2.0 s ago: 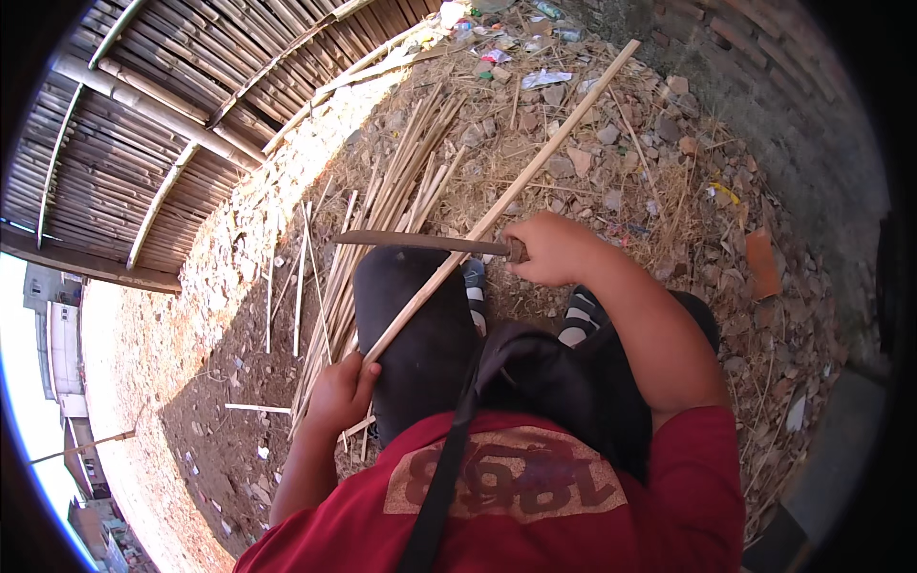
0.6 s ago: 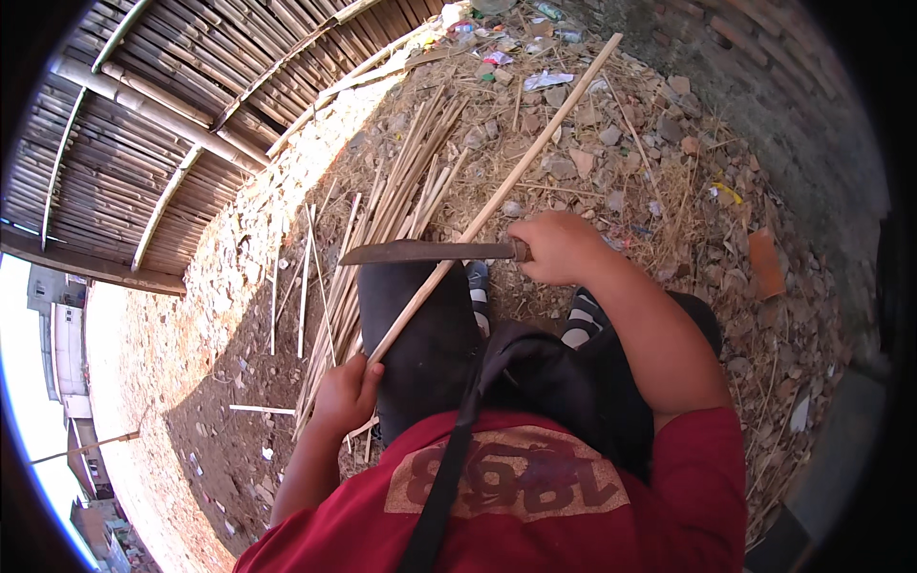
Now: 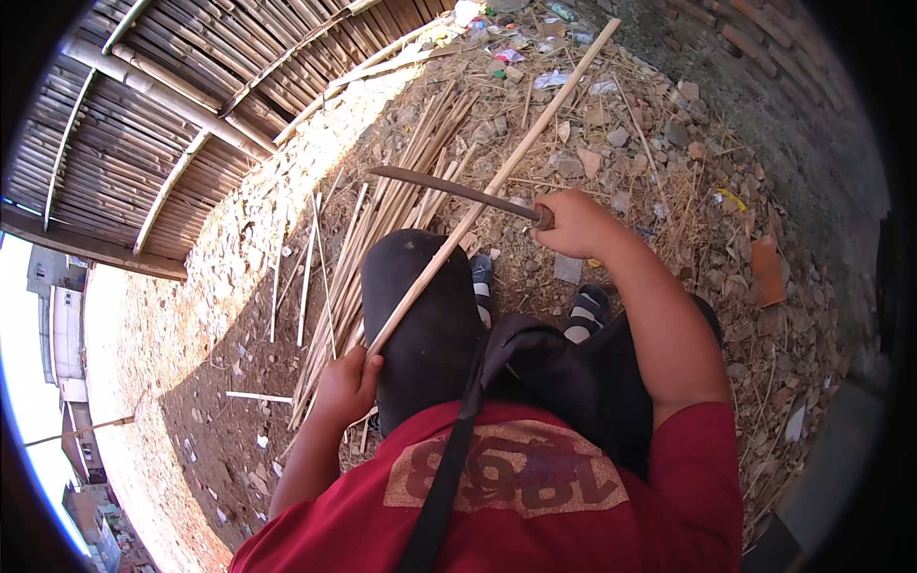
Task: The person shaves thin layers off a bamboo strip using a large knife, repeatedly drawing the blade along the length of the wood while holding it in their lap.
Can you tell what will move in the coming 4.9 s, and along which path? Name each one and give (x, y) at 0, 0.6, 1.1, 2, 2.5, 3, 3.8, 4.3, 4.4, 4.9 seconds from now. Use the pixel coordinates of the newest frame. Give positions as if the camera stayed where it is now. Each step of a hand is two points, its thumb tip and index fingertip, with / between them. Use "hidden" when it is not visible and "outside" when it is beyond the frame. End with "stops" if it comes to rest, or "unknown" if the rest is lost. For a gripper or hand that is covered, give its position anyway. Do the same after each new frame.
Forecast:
long pale bamboo strip: (460, 233) (464, 232) (481, 237) (470, 247) (468, 244) (468, 237) (469, 246) (454, 239) (454, 239) (464, 243)
large knife with wooden handle: (474, 195) (528, 150) (599, 104) (462, 239) (467, 235) (469, 226) (464, 228) (493, 193) (463, 216) (488, 198)
left hand: (379, 357)/(362, 371) (367, 365)/(351, 378) (357, 374)/(338, 379) (389, 353)/(371, 347) (383, 359)/(366, 344) (378, 358)/(367, 355) (382, 347)/(368, 360) stops
right hand: (541, 240)/(545, 228) (564, 206)/(573, 198) (569, 168)/(564, 162) (535, 253)/(542, 234) (536, 258)/(538, 234) (538, 256)/(544, 234) (532, 255)/(540, 237) (545, 245)/(552, 233) (531, 253)/(542, 238) (553, 244)/(553, 229)

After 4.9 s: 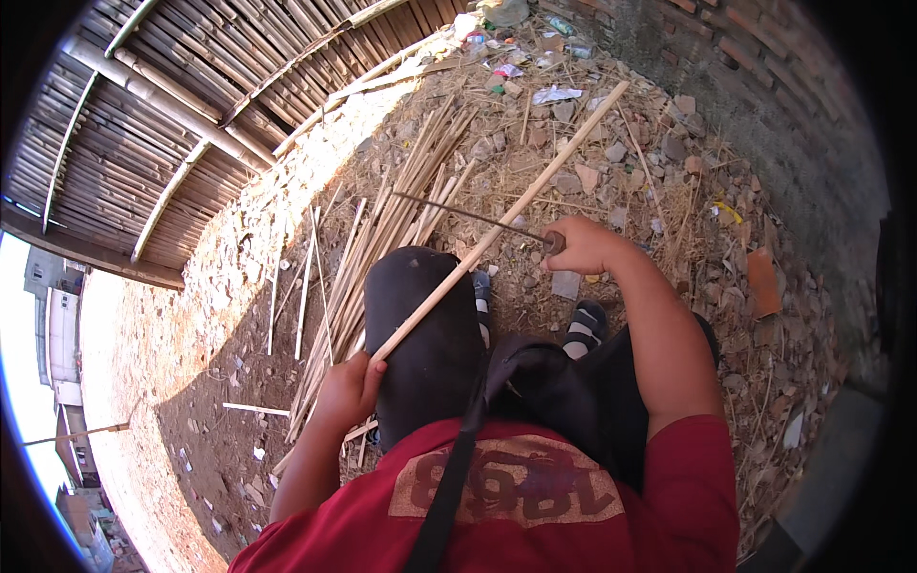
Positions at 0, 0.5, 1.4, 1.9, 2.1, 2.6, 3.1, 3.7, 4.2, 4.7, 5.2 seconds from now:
large knife with wooden handle: (489, 221) (504, 197) (476, 237) (531, 179) (476, 245) (501, 204) (533, 172) (479, 234) (488, 232) (503, 207) (472, 226)
right hand: (552, 266)/(553, 251) (560, 255)/(559, 244) (548, 265)/(552, 255) (566, 249)/(574, 238) (551, 262)/(557, 245) (559, 253)/(567, 240) (566, 244)/(578, 238) (554, 257)/(560, 243) (557, 259)/(561, 244) (556, 257)/(563, 247) (547, 259)/(554, 246)

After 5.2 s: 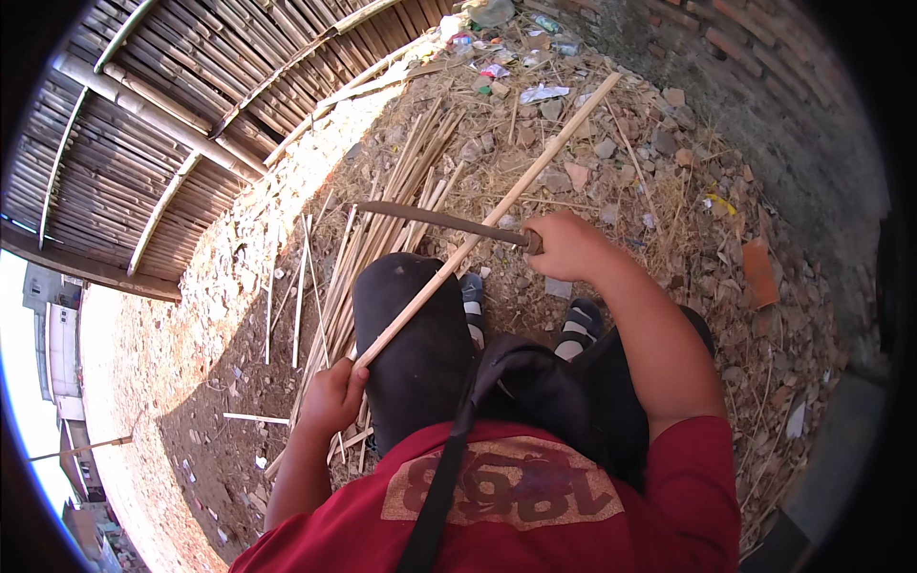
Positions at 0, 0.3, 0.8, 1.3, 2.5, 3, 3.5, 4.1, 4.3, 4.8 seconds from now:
long pale bamboo strip: (457, 256) (451, 252) (456, 257) (466, 261) (451, 273) (445, 290) (443, 287) (441, 272) (436, 268) (438, 288)
large knife with wooden handle: (461, 225) (464, 217) (497, 186) (596, 121) (481, 221) (521, 186) (568, 150) (535, 176) (547, 154) (495, 230)
right hand: (538, 255)/(545, 242) (537, 260)/(540, 247) (550, 237)/(554, 227) (570, 189)/(561, 178) (553, 251)/(559, 232) (563, 246)/(572, 237) (590, 224)/(601, 222) (580, 241)/(581, 232) (579, 227)/(591, 223) (568, 254)/(571, 240)

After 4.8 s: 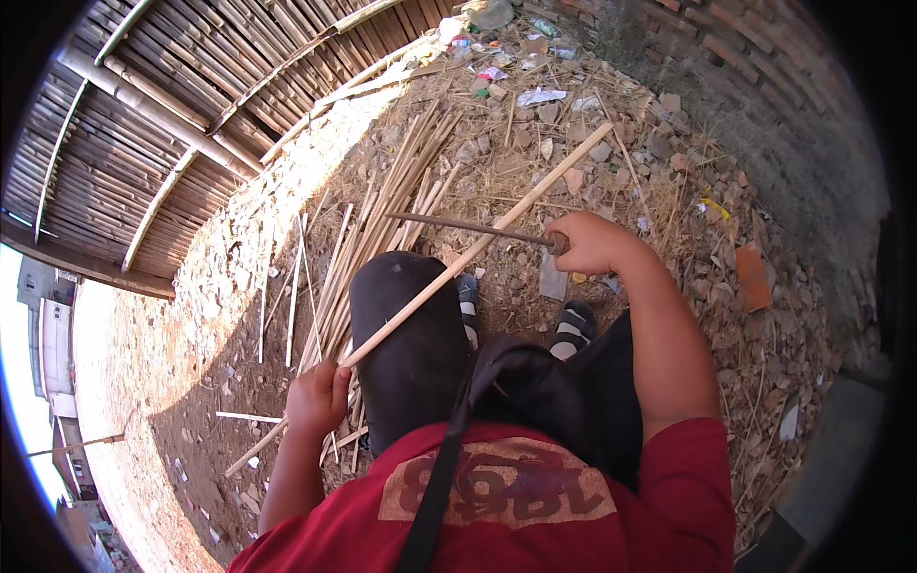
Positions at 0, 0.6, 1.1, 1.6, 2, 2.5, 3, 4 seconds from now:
large knife with wooden handle: (490, 231) (523, 175) (498, 207) (536, 174) (561, 157) (557, 152) (543, 170) (489, 230)
right hand: (562, 256)/(565, 242) (572, 240)/(573, 227) (565, 248)/(567, 232) (581, 238)/(579, 228) (589, 229)/(592, 223) (576, 226)/(586, 220) (581, 231)/(589, 214) (562, 253)/(566, 234)

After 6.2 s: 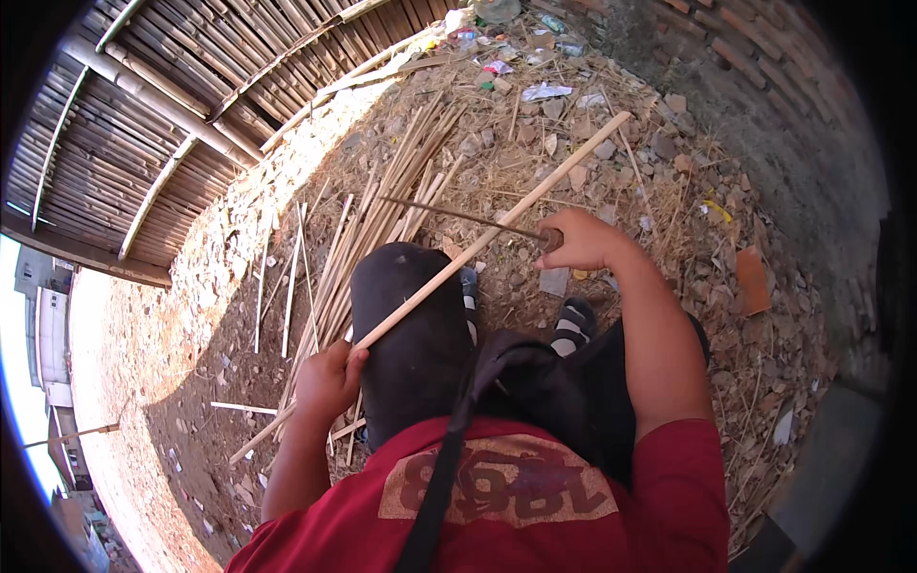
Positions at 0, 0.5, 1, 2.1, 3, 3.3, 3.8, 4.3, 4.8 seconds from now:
large knife with wooden handle: (483, 222) (547, 172) (551, 156) (483, 232) (485, 217) (474, 228) (459, 266) (512, 183) (548, 170)
right hand: (545, 253)/(552, 241) (572, 243)/(582, 233) (576, 227)/(587, 216) (550, 259)/(559, 244) (545, 262)/(556, 250) (535, 268)/(548, 251) (530, 287)/(535, 264) (546, 258)/(556, 248) (564, 234)/(571, 231)

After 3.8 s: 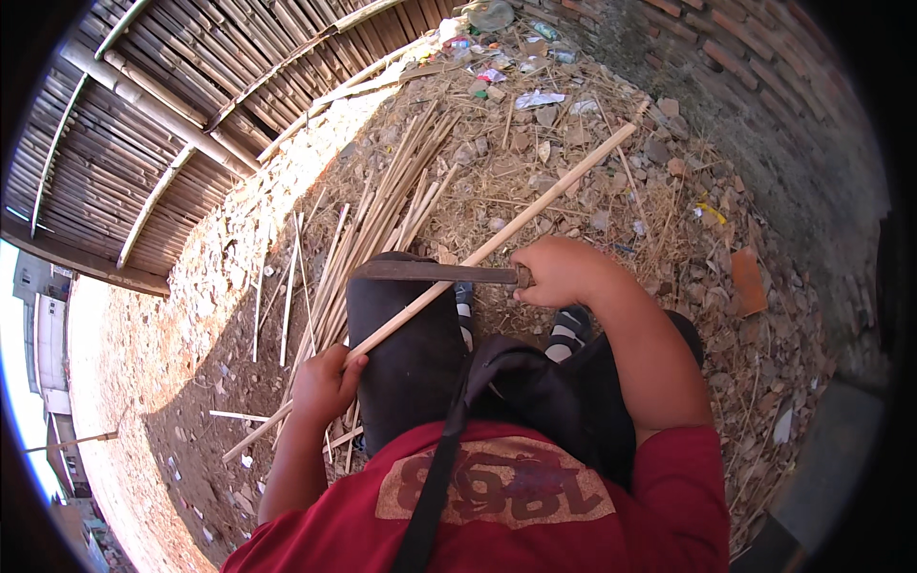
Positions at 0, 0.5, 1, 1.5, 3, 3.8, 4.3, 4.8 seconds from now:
large knife with wooden handle: (454, 274) (506, 190) (542, 177) (535, 167) (465, 263) (478, 243) (494, 225) (501, 204)
right hand: (525, 294)/(530, 270) (541, 265)/(551, 255) (559, 241)/(566, 238) (559, 244)/(570, 239) (538, 283)/(544, 264) (548, 272)/(554, 255) (550, 269)/(553, 251) (547, 271)/(551, 260)

